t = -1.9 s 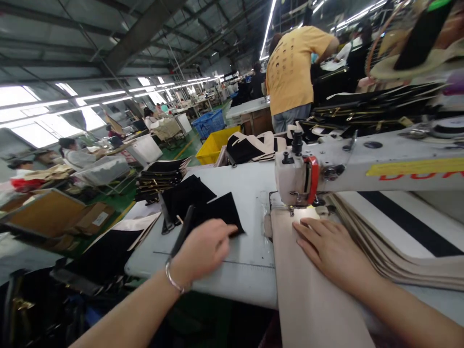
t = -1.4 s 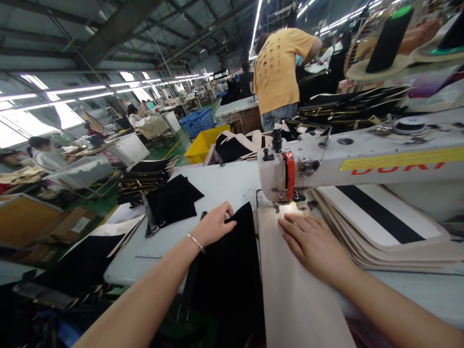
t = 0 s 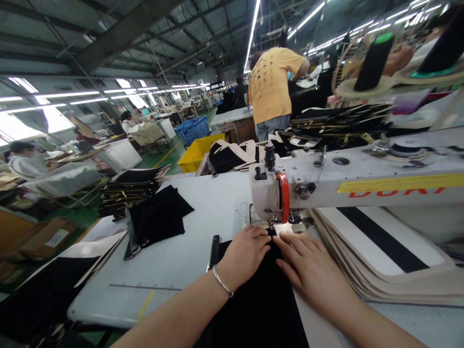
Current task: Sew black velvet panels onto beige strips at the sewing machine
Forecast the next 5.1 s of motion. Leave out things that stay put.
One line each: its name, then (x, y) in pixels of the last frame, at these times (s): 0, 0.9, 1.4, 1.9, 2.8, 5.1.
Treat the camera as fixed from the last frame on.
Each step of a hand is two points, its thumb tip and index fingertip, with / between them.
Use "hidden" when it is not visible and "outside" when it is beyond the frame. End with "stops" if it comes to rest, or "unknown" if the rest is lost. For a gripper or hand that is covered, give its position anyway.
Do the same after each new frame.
black velvet zipper panel: (254, 302) (250, 305) (248, 302) (249, 283) (244, 229) hidden
beige strip: (312, 304) (312, 320) (316, 324) (301, 292) (285, 236) hidden
left hand: (271, 245)/(275, 242) outside outside/(299, 342) (283, 305)/(291, 279) (273, 288)/(283, 281) unknown
right hand: (281, 262)/(275, 240) outside unknown

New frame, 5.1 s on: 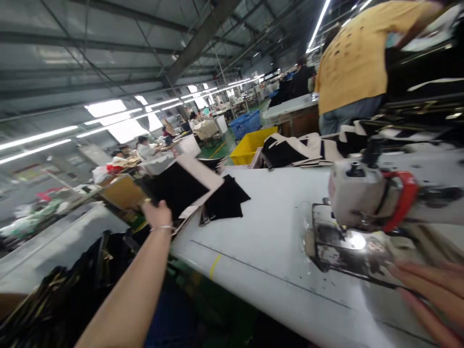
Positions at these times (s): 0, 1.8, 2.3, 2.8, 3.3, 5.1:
black velvet zipper panel: (225, 200) (225, 200) (225, 200) (221, 197) (262, 234) hidden
beige strip: hidden outside (387, 341) (386, 334) stops

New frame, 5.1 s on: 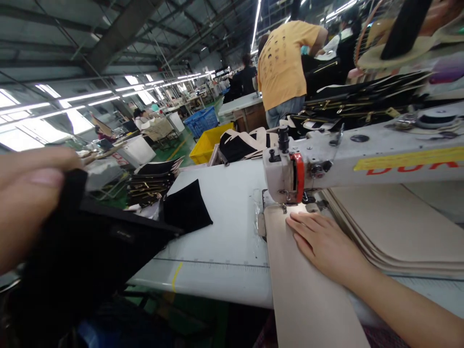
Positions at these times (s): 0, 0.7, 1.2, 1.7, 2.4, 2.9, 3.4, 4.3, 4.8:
black velvet zipper panel: hidden (263, 267) (261, 262) (262, 261) (264, 275) (271, 276) (268, 258) (258, 215) (257, 199)
beige strip: (306, 285) (306, 285) (306, 285) (306, 285) (320, 284) (326, 281) (316, 262) (302, 219) (299, 213)
right hand: (297, 238)/(287, 222) (296, 237)/(289, 220) (295, 239)/(288, 221) (296, 240)/(289, 221) outside/(315, 335) unknown

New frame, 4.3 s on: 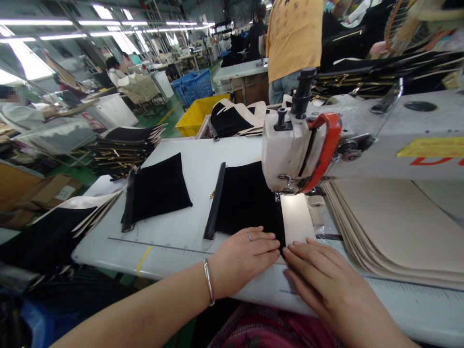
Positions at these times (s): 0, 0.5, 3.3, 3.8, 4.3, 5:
black velvet zipper panel: (245, 201) (246, 183) (33, 237) stops
beige strip: (296, 211) (294, 204) (80, 200) stops
beige strip: (399, 217) (399, 217) (415, 223) (362, 271) (301, 325) (295, 300)
left hand: (273, 262)/(284, 257) (271, 229)/(279, 225) (201, 230)/(204, 209) (275, 273)/(291, 245) (288, 264)/(295, 236) (281, 234)/(289, 217)
right hand: (293, 276)/(284, 255) (287, 246)/(280, 226) (370, 247)/(373, 213) unknown

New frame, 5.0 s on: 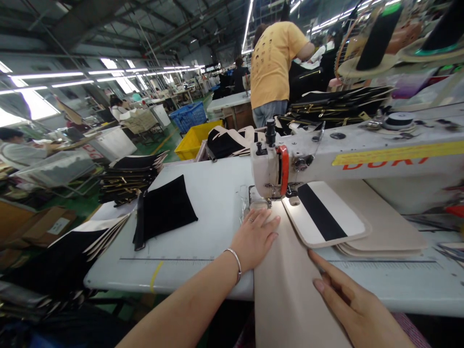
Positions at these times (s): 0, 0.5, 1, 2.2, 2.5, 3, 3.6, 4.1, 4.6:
black velvet zipper panel: (164, 210) (164, 210) (161, 207) (255, 279) (254, 274) (255, 273) (254, 267) (252, 268) (251, 245)
beige strip: (289, 278) (288, 282) (296, 275) (296, 275) (296, 275) (300, 268) (300, 266) (303, 267) (295, 247)
beige strip with black stripe: (324, 213) (319, 207) (355, 210) stops
left hand: (277, 235)/(282, 220) (277, 236)/(282, 221) (179, 221)/(188, 211) (261, 216)/(263, 210) (264, 210)/(265, 211) (269, 220)/(274, 216) (275, 288)/(282, 250) (270, 336)/(289, 306) (276, 262)/(286, 242)
right hand: (321, 287)/(314, 256) (339, 238)/(313, 220) unknown

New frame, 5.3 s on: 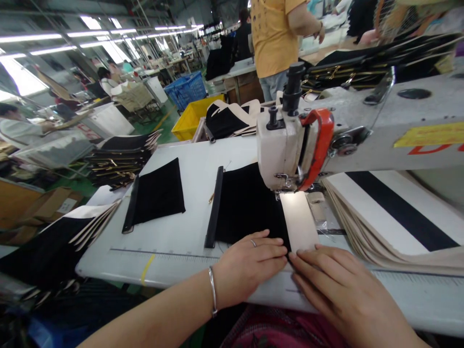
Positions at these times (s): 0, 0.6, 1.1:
black velvet zipper panel: (246, 207) (243, 185) (242, 168)
beige strip: (298, 217) (295, 202) (291, 196)
left hand: (279, 270)/(290, 266) (271, 229)/(284, 226) (268, 203)/(277, 204)
right hand: (304, 280)/(289, 264) (295, 246)/(287, 227) (287, 227)/(284, 205)

